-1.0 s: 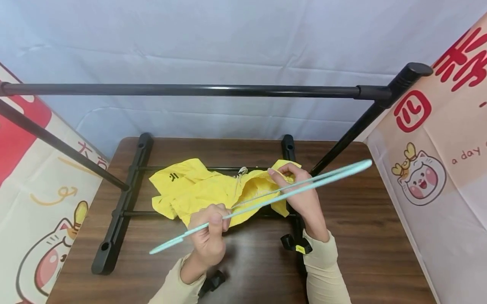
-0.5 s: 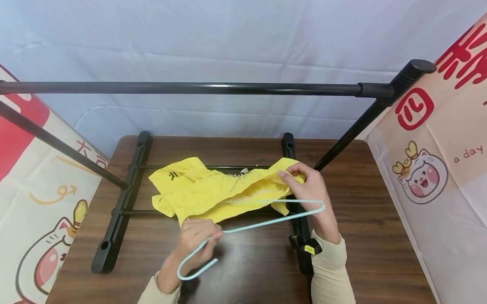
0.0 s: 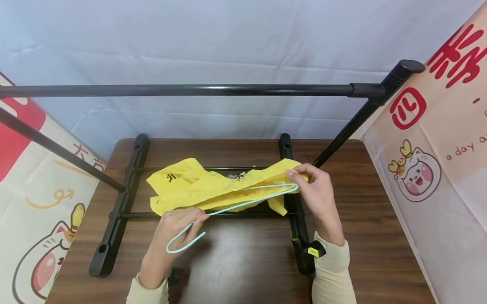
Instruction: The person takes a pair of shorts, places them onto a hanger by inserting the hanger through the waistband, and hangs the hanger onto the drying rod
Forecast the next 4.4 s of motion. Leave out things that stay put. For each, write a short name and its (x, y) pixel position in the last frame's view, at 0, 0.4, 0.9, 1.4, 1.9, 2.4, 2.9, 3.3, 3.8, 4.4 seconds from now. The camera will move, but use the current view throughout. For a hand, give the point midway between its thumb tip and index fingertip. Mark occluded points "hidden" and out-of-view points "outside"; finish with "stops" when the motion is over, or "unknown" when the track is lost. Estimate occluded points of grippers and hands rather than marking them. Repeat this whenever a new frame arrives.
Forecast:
yellow shorts: (213, 187) (213, 188) (213, 189) (217, 191) (230, 204) (230, 201) (235, 198) (229, 196) (230, 202) (231, 197)
light blue hanger: (224, 205) (222, 207) (228, 203) (232, 210) (252, 197) (271, 188) (256, 173) (249, 180) (250, 181) (275, 181)
left hand: (211, 221) (217, 217) (228, 209) (230, 212) (196, 184) (178, 181) (189, 175) (177, 179) (171, 172) (181, 164)
right hand: (294, 172) (287, 176) (264, 187) (268, 210) (290, 214) (304, 212) (316, 190) (305, 203) (297, 218) (304, 214)

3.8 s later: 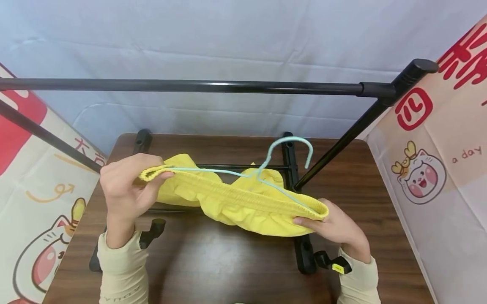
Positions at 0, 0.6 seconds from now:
light blue hanger: (253, 180) (277, 181)
left hand: (174, 170) (184, 162)

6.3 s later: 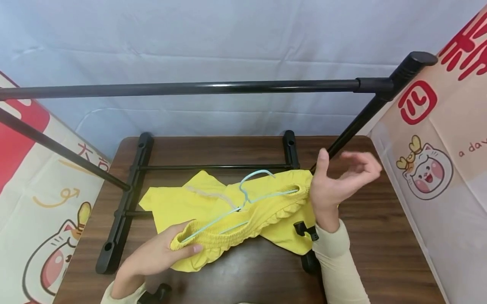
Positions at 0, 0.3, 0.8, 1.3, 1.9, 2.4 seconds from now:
yellow shorts: (232, 218) (231, 220) (213, 196) (132, 185) (93, 170) (124, 184)
light blue hanger: (240, 208) (224, 200) (163, 169) (68, 160) (24, 140) (55, 143)
left hand: (211, 240) (194, 242) (148, 232) (70, 230) (24, 218) (81, 205)
right hand: (339, 151) (340, 126) (335, 141) stops

